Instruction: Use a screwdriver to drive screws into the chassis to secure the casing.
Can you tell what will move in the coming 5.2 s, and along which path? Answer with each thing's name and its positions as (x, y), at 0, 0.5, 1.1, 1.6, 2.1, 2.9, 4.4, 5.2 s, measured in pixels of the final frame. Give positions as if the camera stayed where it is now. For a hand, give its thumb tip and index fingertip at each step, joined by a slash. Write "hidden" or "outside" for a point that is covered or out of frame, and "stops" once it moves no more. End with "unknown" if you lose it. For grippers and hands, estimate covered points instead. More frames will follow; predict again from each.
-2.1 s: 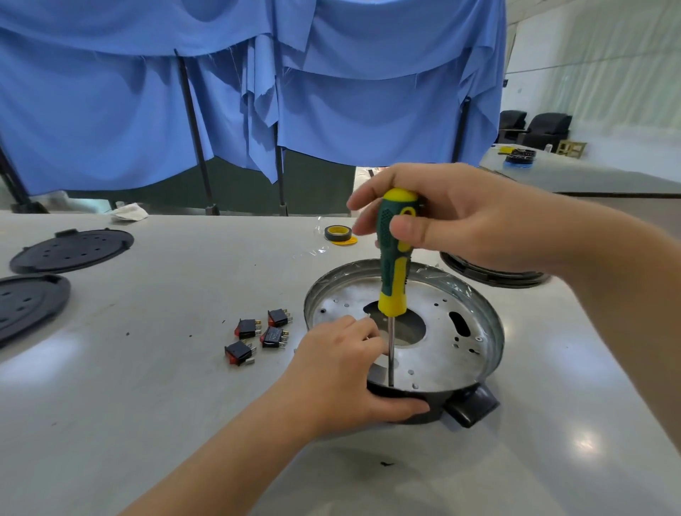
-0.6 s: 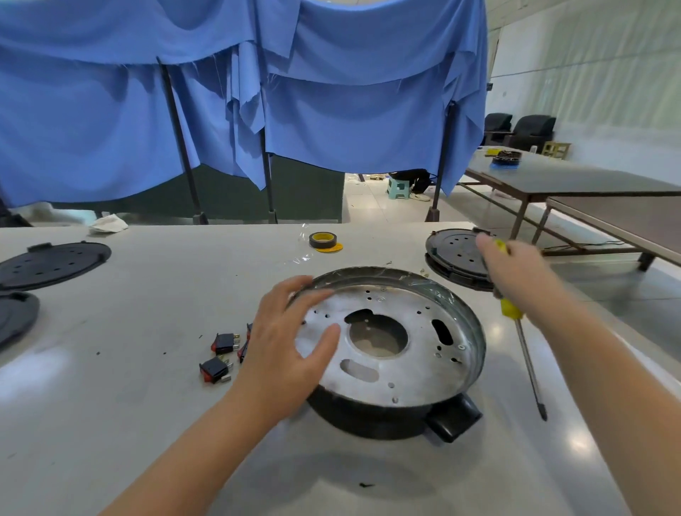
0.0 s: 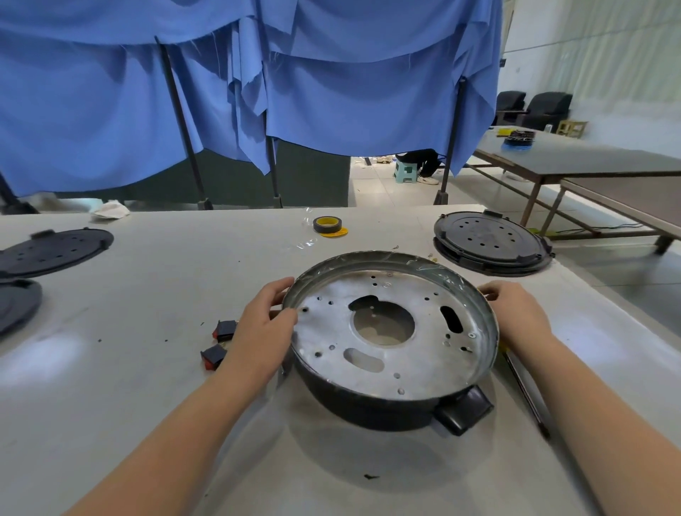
round black chassis with metal plate: (389, 335) (368, 327) (373, 323) (375, 322) (375, 310) (412, 269) (413, 298) (420, 291)
left hand: (289, 310)/(297, 274) (278, 313)/(287, 286) (253, 318)/(258, 325) (225, 352)/(229, 349) (268, 335)/(267, 341) (304, 271)/(312, 261) (345, 200)/(337, 202) (323, 261)/(320, 163)
right hand: (469, 297)/(472, 296) (380, 310)/(383, 312) (338, 403)/(344, 364) (338, 410)/(343, 363) (359, 345)/(381, 340) (500, 215)/(479, 235) (511, 222)/(464, 228) (527, 234)/(490, 244)

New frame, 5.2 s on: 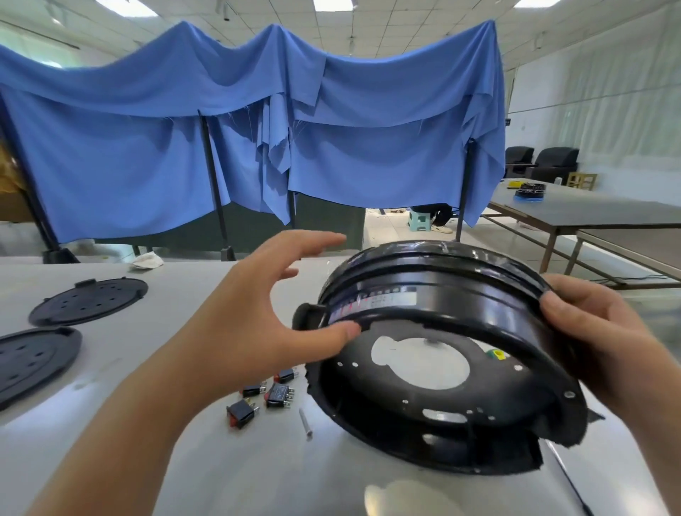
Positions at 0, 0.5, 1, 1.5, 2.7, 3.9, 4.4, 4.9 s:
round black chassis with metal plate: (445, 356) (439, 354) (414, 379) (425, 399) (422, 401) (415, 402) stops
left hand: (358, 330)/(355, 242) (356, 400)/(362, 279) (391, 408)/(382, 349) (404, 441)/(406, 394) (404, 452)/(413, 414) (310, 431)/(308, 428) (316, 431)/(311, 443) (283, 426)/(300, 430)
right hand: (546, 308)/(510, 312) (519, 306)/(499, 312) (531, 424)/(553, 384) (427, 459)/(372, 482) outside/(393, 489) (439, 508)/(381, 487) (445, 512)/(382, 489) (472, 444)/(377, 491)

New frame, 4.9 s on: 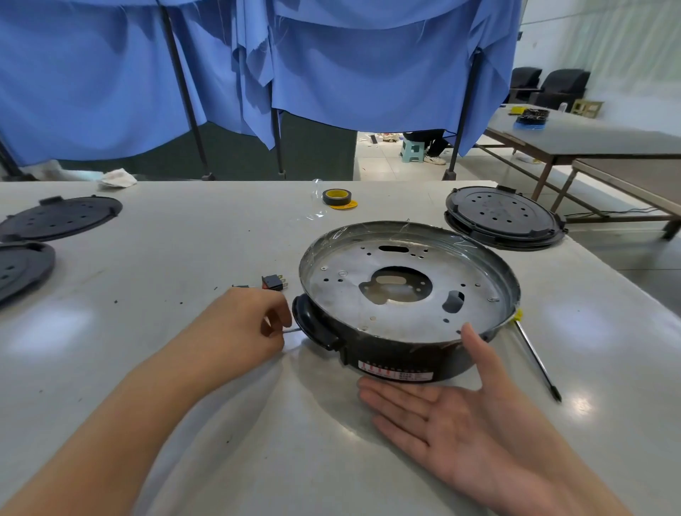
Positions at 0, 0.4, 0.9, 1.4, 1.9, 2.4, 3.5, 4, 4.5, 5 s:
long silver screw: (291, 330) (286, 278) (390, 325) (386, 342) (388, 341) hidden (388, 345) hidden hidden hidden
left hand: (274, 328)/(290, 329) (285, 282)/(277, 257) (399, 314)/(399, 300) (410, 340)/(397, 329) (405, 332)/(401, 327) (408, 338)/(395, 335) (395, 339)/(394, 341) (398, 338)/(391, 341) (401, 335)/(393, 337) (397, 331)/(396, 335)
right hand: (463, 328)/(365, 376) (452, 352)/(367, 376) (455, 358)/(364, 373) (454, 356)/(366, 373) (452, 353)/(366, 373) (453, 354)/(367, 371) (451, 350)/(368, 371) (455, 351)/(367, 370) (458, 345)/(369, 370) (459, 346)/(368, 369)

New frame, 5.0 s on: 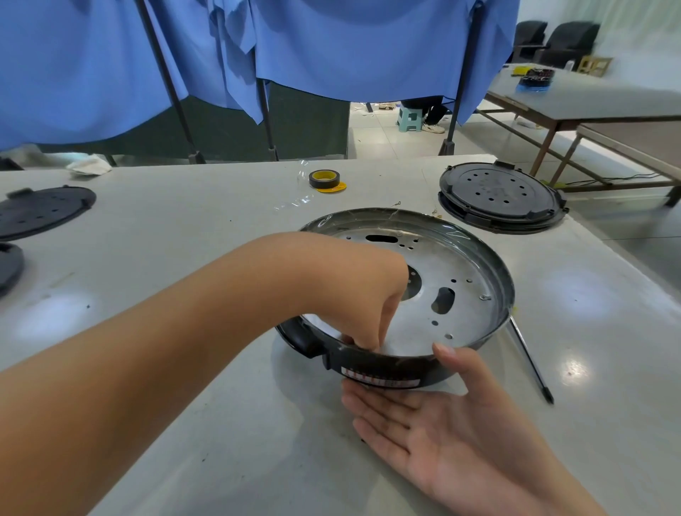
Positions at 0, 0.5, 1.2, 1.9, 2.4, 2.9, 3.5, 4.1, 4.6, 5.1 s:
green and yellow screwdriver: (512, 317) (512, 317) (512, 317) (512, 317) (512, 317) (512, 317) (506, 310) (538, 248) (372, 215) (368, 237)
round black chassis with metal plate: (400, 298) (401, 298) (397, 298) (393, 297) (391, 306) (388, 311) (393, 312) (388, 306) stops
left hand: (380, 338)/(379, 343) (375, 337)/(385, 345) (394, 346)/(367, 340) (368, 390)/(371, 346) (369, 367)/(376, 355) (363, 377)/(371, 364) (378, 363)/(373, 375) (380, 362)/(374, 359) (368, 350)/(373, 344) (368, 354)/(374, 342)
right hand: (441, 368)/(349, 381) (441, 375)/(348, 382) (442, 374)/(350, 383) (430, 357)/(348, 380) (426, 382)/(355, 382) (472, 432)/(461, 435) (489, 278)/(498, 285) (508, 212)/(524, 216) (379, 163)/(358, 152) (370, 191)/(348, 176)

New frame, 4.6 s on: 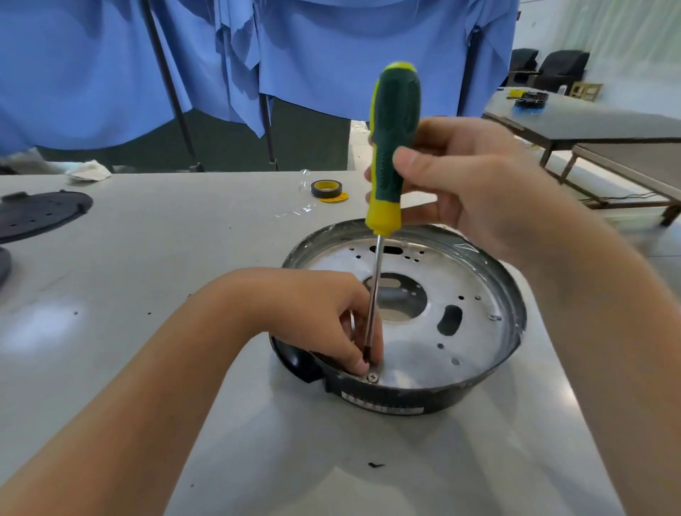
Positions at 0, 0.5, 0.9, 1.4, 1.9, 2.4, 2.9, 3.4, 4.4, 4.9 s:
green and yellow screwdriver: (383, 216) (378, 241) (379, 245) (394, 261) (387, 251) (403, 266) (393, 251) (400, 254) (396, 245) (402, 248)
left hand: (375, 363)/(380, 357) (375, 368)/(381, 355) (375, 369)/(378, 354) (378, 348)/(402, 327) (395, 351)/(414, 340) (408, 356)/(395, 331) (382, 340)/(409, 327) (413, 295)/(399, 260) (417, 283)/(430, 229) (430, 291)/(431, 230)
right hand: (392, 160)/(370, 149) (380, 192)/(357, 176) (371, 211)/(360, 178) (324, 235)/(399, 204) (416, 243)/(354, 175) (349, 241)/(405, 214) (415, 231)/(361, 165) (346, 214)/(399, 192) (369, 187)/(382, 100) (383, 154)/(411, 101)

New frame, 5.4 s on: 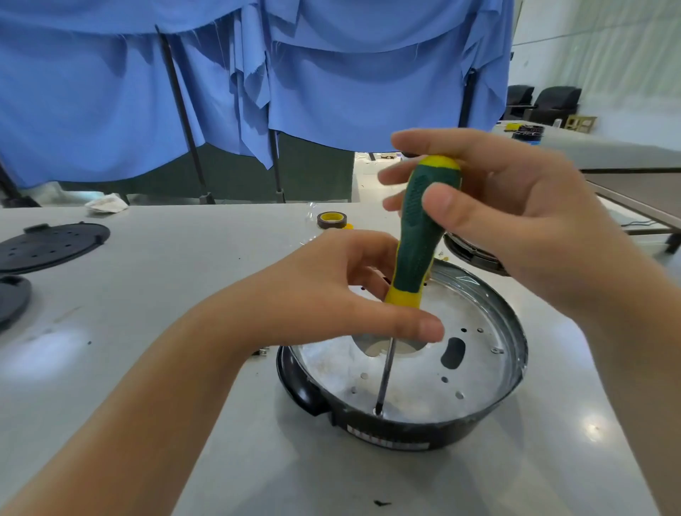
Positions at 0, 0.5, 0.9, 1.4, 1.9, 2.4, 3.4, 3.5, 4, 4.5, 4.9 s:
green and yellow screwdriver: (405, 287) (395, 287) (402, 288) (396, 291) (390, 293) (396, 286) (378, 294) (374, 295) (393, 291) (495, 200) (494, 248)
left hand: (441, 331)/(426, 281) (396, 310)/(420, 266) (420, 338)/(404, 293) (378, 316)/(419, 277) (370, 438)/(383, 345) (374, 440)/(379, 347) (375, 432)/(374, 358) (376, 431)/(375, 360) (377, 436)/(375, 359) (395, 446)/(382, 380) (394, 437)/(392, 402)
right hand: (423, 196)/(394, 145) (411, 206)/(379, 148) (412, 197)/(391, 153) (402, 220)/(384, 159) (375, 227)/(349, 181) (369, 192)/(372, 196) (341, 189)/(332, 196) (327, 196)/(340, 199) (341, 177)/(431, 189) (561, 112)/(553, 170) (529, 269)/(516, 275)

